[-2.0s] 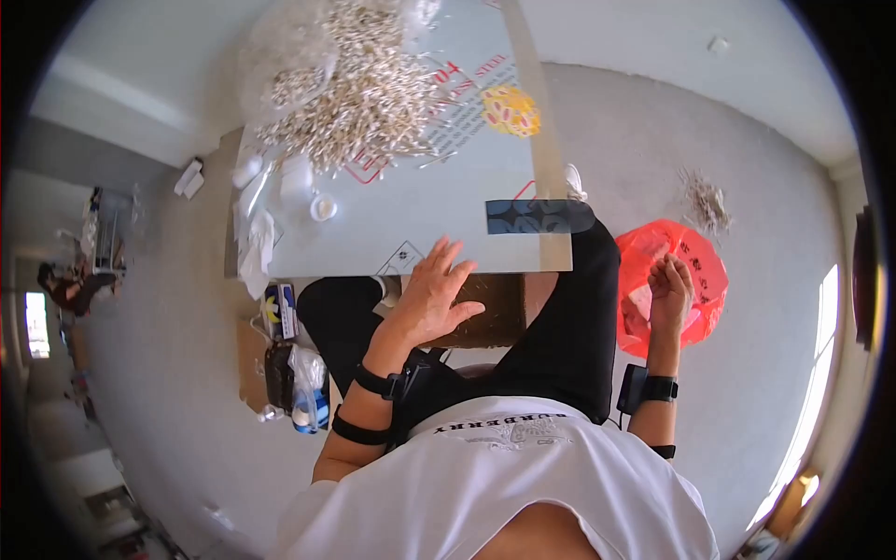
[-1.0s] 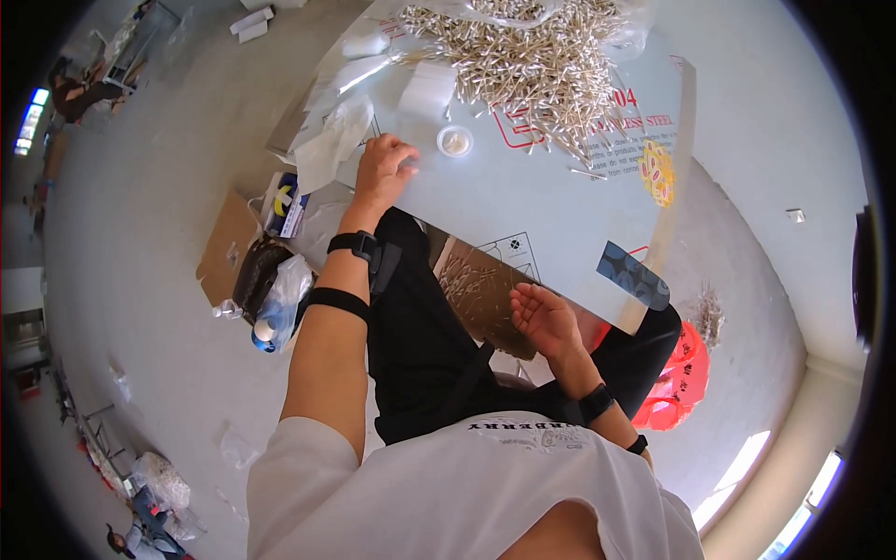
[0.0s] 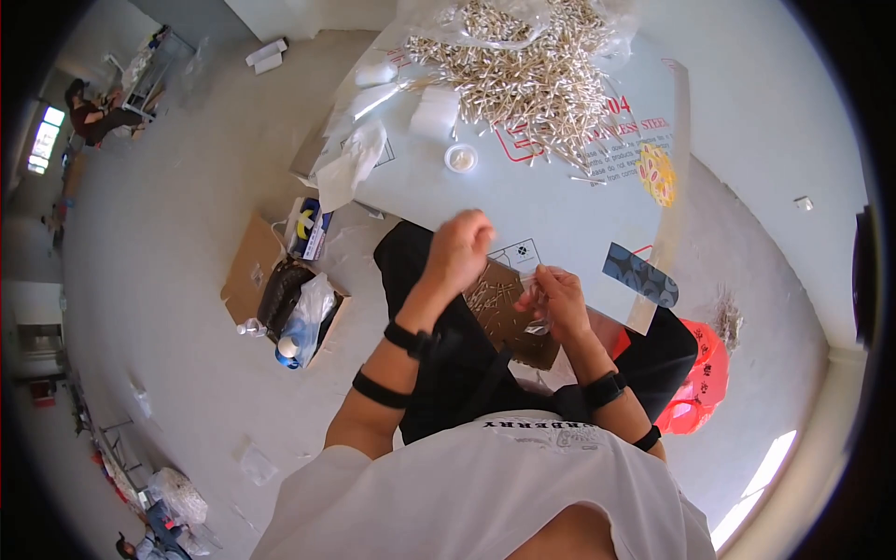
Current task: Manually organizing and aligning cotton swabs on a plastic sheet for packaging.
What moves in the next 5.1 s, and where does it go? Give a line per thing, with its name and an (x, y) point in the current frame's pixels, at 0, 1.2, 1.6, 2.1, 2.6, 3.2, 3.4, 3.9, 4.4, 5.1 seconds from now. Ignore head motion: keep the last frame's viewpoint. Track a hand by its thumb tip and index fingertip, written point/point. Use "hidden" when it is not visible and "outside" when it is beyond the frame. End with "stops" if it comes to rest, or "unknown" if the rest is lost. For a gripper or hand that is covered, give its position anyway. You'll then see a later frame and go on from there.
small clear plastic bag: (535, 308) (580, 314) (622, 290) (638, 310) (654, 305) (687, 292) (676, 291) (674, 289) (670, 289) (653, 286)
left hand: (490, 232)/(486, 233) (582, 311)/(578, 308) (603, 300)/(592, 298) (635, 321)/(628, 320) (655, 304)/(647, 305) (682, 288)/(682, 286) (677, 280)/(680, 277) (672, 279)/(677, 280) (656, 274)/(660, 275) (639, 263)/(643, 260)
right hand: (540, 265)/(527, 278) (581, 318)/(583, 320) (627, 307)/(632, 307) (638, 310)/(632, 321) (649, 315)/(644, 322) (674, 310)/(679, 312) (676, 301)/(678, 304) (663, 302)/(667, 303) (648, 298)/(651, 300) (625, 283)/(628, 286)

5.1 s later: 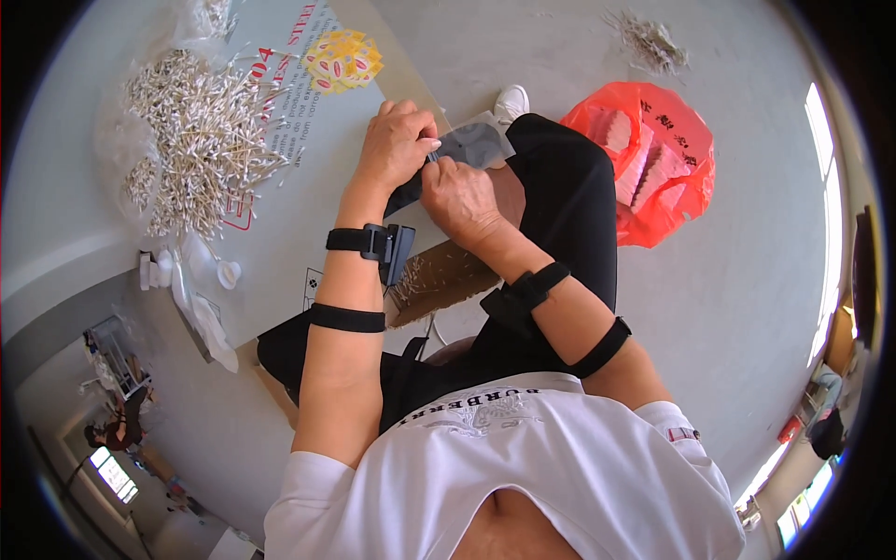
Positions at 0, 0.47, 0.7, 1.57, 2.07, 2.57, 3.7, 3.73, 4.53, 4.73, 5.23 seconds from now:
small clear plastic bag: (472, 144) (459, 154) (455, 154) (461, 140) (468, 146) stops
left hand: (433, 142)/(431, 135) (424, 169)/(428, 158) (440, 164)/(443, 150) (438, 155)/(439, 159) (434, 150)/(434, 148) (442, 165)/(447, 163) (454, 170)/(451, 174) (453, 170)/(449, 176) (436, 186)/(426, 151) stops
right hand: (434, 181)/(438, 182) (469, 165)/(460, 150) (462, 163)/(459, 150) (459, 167)/(457, 158) (476, 154)/(499, 121) (479, 144)/(491, 149) stops

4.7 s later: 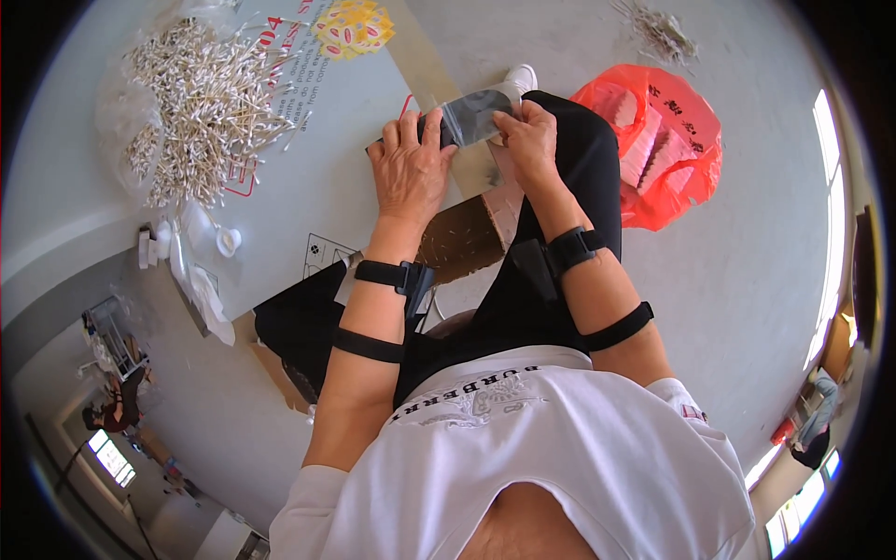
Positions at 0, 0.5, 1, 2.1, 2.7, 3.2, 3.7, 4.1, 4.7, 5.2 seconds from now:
left hand: (446, 151)/(437, 112) (447, 154)/(436, 114) (453, 148)/(448, 122) (445, 136)/(443, 146) (456, 140)/(459, 136) (453, 133)/(450, 139) (446, 139)/(443, 140) (415, 135)/(429, 112) (423, 104)/(416, 104) (422, 99)/(412, 104)

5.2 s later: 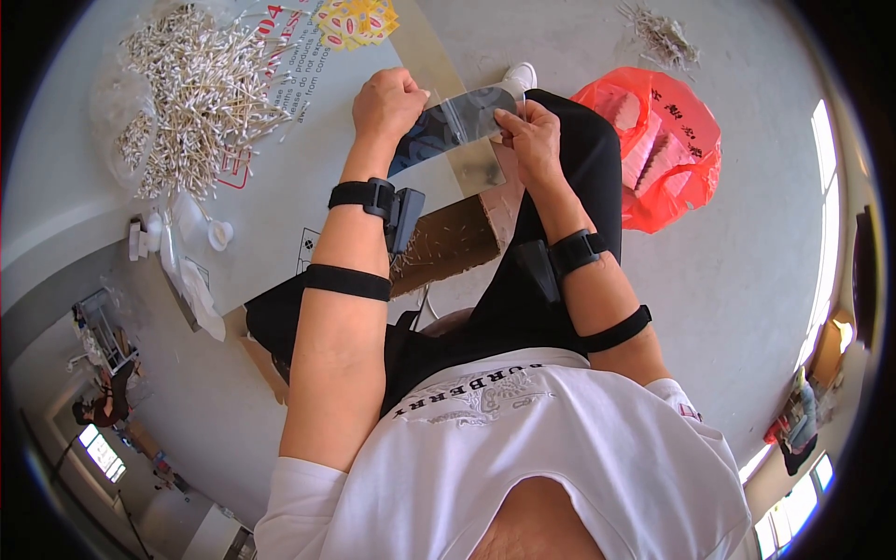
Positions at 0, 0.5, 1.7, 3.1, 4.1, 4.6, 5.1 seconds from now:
small clear plastic bag: (480, 113) (482, 112) (484, 109) (487, 107) stops
left hand: (422, 94)/(412, 98) (433, 98)/(412, 100) (423, 111)/(413, 93) (444, 145)/(435, 127) (440, 156)/(434, 140) stops

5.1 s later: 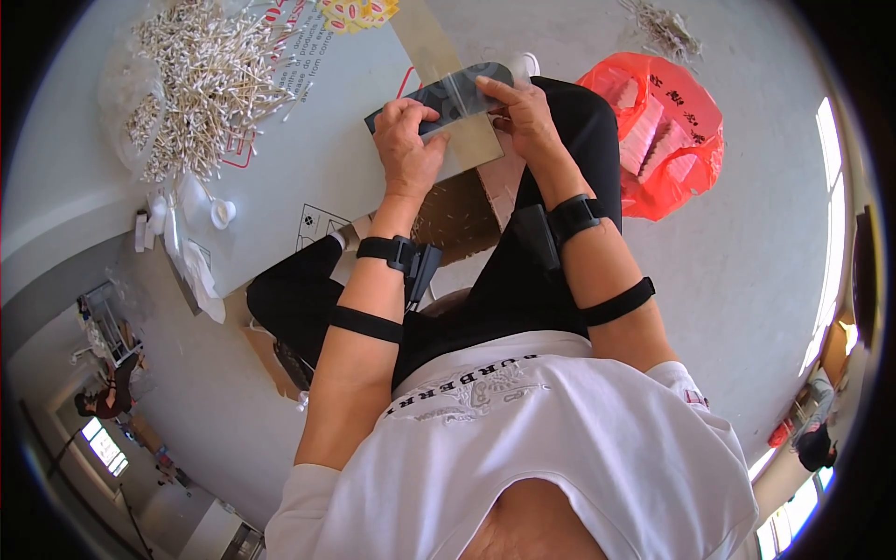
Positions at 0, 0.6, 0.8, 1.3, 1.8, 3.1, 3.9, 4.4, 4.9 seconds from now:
small clear plastic bag: (491, 84) (525, 57) (453, 115) (334, 152) (316, 170) stops
left hand: (442, 136)/(433, 120) (434, 117)/(426, 106) (422, 104)/(425, 105) (320, 147)/(292, 132) (452, 144)/(423, 100) (456, 143)/(425, 101) unknown
right hand: (484, 81)/(488, 85) (551, 32)/(542, 38) (470, 85)/(466, 93) (491, 73)/(506, 61) (471, 70)/(475, 59) (465, 72)/(460, 71) (454, 63)/(455, 56) (451, 62)/(454, 50) (444, 71)/(455, 61)

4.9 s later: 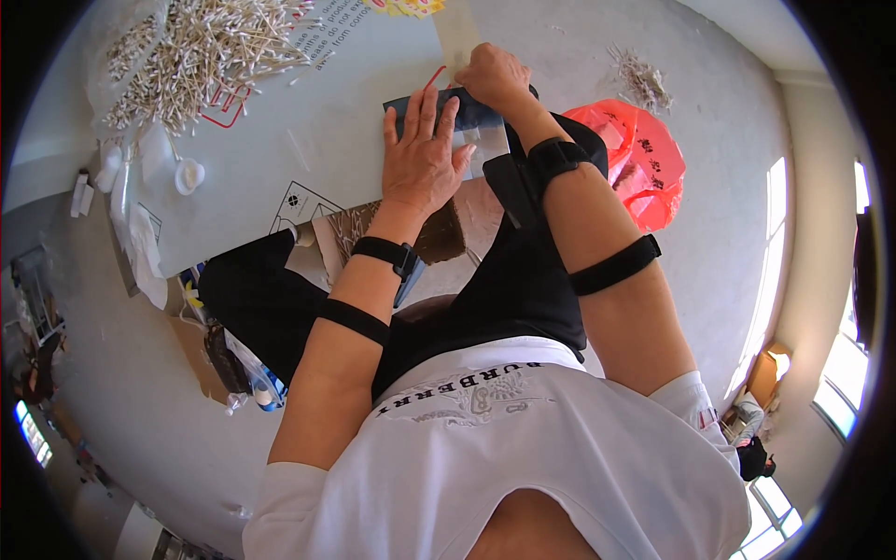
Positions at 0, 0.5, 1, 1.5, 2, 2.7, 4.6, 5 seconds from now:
right hand: (461, 78)/(471, 71) (469, 76)/(471, 74) (465, 69)/(469, 63) (463, 71)/(468, 69) (491, 97)/(489, 96) (491, 85)/(496, 86) (480, 140)/(475, 134) (479, 135)/(482, 140)

